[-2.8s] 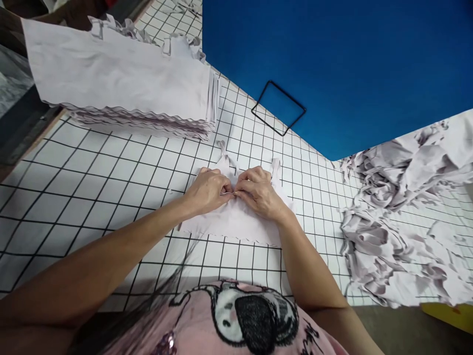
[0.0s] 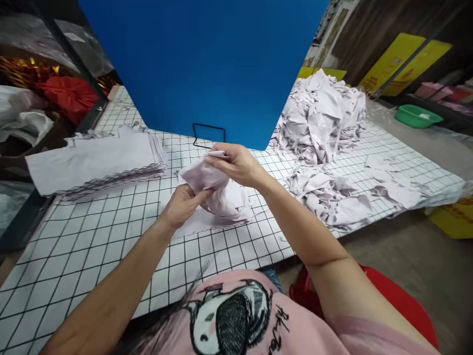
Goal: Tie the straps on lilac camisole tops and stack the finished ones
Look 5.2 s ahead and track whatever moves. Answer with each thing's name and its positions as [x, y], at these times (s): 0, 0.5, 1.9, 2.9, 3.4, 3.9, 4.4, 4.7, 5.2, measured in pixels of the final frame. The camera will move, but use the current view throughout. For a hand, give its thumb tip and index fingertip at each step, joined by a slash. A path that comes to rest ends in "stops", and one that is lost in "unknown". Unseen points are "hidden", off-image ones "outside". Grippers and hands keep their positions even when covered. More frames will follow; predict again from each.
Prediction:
lilac camisole top: [213, 183] [233, 163] [155, 96] [173, 145] [205, 212] [207, 213] [200, 214] stops
left hand: [214, 189]/[215, 190] [210, 184]/[208, 187] [89, 23]/[126, 51] [113, 155]/[124, 157] [174, 199]/[174, 199] [180, 214]/[179, 213] [160, 209]/[156, 202] [165, 242]/[155, 230] [166, 239]/[159, 229]
right hand: [203, 159]/[213, 168] [242, 111]/[245, 125] outside [229, 87]/[245, 109] [234, 180]/[238, 183] [233, 207]/[230, 200] [233, 203]/[233, 198] [240, 230]/[237, 218] [244, 219]/[242, 220]

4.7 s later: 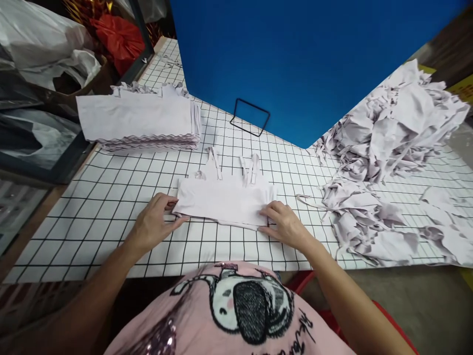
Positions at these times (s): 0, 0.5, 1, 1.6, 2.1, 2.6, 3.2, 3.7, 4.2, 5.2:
lilac camisole top: [224, 199] [227, 200] [224, 202] [223, 201] [232, 194] [234, 114] [244, 92] [250, 73] [245, 119] [228, 192]
left hand: [187, 217]/[179, 202] [189, 215]/[183, 203] [169, 219]/[172, 208] [181, 184]/[183, 188] [208, 158]/[213, 160] [239, 185]/[247, 177] [146, 67]/[168, 92] unknown
right hand: [261, 228]/[260, 214] [268, 219]/[266, 218] [268, 218]/[268, 214] [257, 199]/[260, 189] [224, 161]/[230, 164] outside/[299, 5] [347, 77]/[352, 88] [395, 24]/[400, 36] [327, 128]/[323, 138] [273, 213]/[278, 222]

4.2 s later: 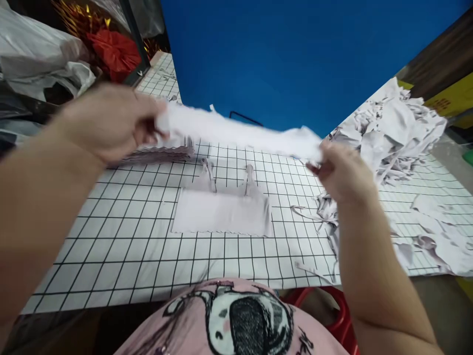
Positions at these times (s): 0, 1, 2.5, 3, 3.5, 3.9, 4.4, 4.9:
lilac camisole top: [238, 133] [222, 205] [218, 199] [219, 201] [220, 202] stops
right hand: [318, 144]/[315, 153] [268, 226]/[273, 235] [263, 155]/[258, 153] [263, 180]/[266, 185] [261, 186]/[264, 188] [262, 207]/[264, 204] [266, 201]/[270, 205] [269, 189]/[270, 194]

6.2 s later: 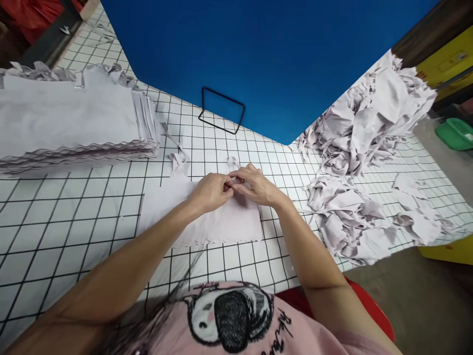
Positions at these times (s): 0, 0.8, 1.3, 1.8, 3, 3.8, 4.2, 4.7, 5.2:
lilac camisole top: [205, 217] [204, 218] [203, 219] [202, 220] [199, 209] [197, 218] [187, 231] [192, 224] [189, 225]
left hand: [232, 190]/[233, 194] [227, 197]/[225, 195] [227, 201]/[223, 205] [229, 200]/[223, 205] [239, 210]/[244, 194] [192, 197]/[201, 185] [192, 200]/[200, 189] [192, 196]/[200, 185] [193, 196]/[200, 180]
right hand: [233, 186]/[228, 183] [231, 190]/[230, 192] [228, 195]/[230, 198] [229, 196]/[230, 199] [230, 159]/[240, 158] [174, 161]/[182, 162] [164, 216]/[155, 211] [180, 186]/[194, 189] [185, 232]/[195, 231]

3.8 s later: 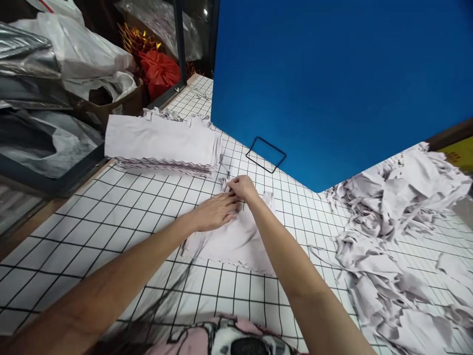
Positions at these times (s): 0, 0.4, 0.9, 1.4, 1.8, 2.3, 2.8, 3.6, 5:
left hand: [236, 217]/[242, 209] [233, 219]/[240, 211] [235, 215]/[242, 208] [235, 216]/[242, 204] [232, 210]/[241, 196] [230, 222]/[227, 214] [232, 219]/[220, 218] [234, 217]/[222, 220] [233, 205]/[233, 213]
right hand: [226, 184]/[231, 186] [228, 225]/[220, 220] [232, 205]/[240, 210] [233, 244]/[237, 247] [241, 241]/[240, 242] [233, 207]/[235, 209] [230, 212]/[233, 212] [231, 212]/[235, 212] [237, 202]/[237, 205]

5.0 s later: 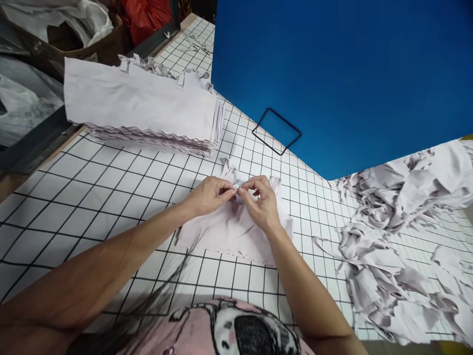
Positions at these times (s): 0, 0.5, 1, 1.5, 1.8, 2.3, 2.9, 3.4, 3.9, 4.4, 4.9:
left hand: [236, 192]/[235, 201] [232, 192]/[236, 192] [238, 195]/[234, 194] [235, 187]/[238, 191] [235, 183]/[236, 187] [232, 207]/[228, 202] [233, 204]/[221, 208] [231, 205]/[222, 209] [234, 206]/[224, 209] stops
right hand: [241, 189]/[240, 192] [248, 185]/[251, 187] [239, 183]/[246, 191] [238, 184]/[236, 176] [237, 185]/[236, 185] [237, 195]/[238, 199] [233, 201]/[234, 205] [233, 202]/[235, 206] [236, 201]/[239, 209] stops

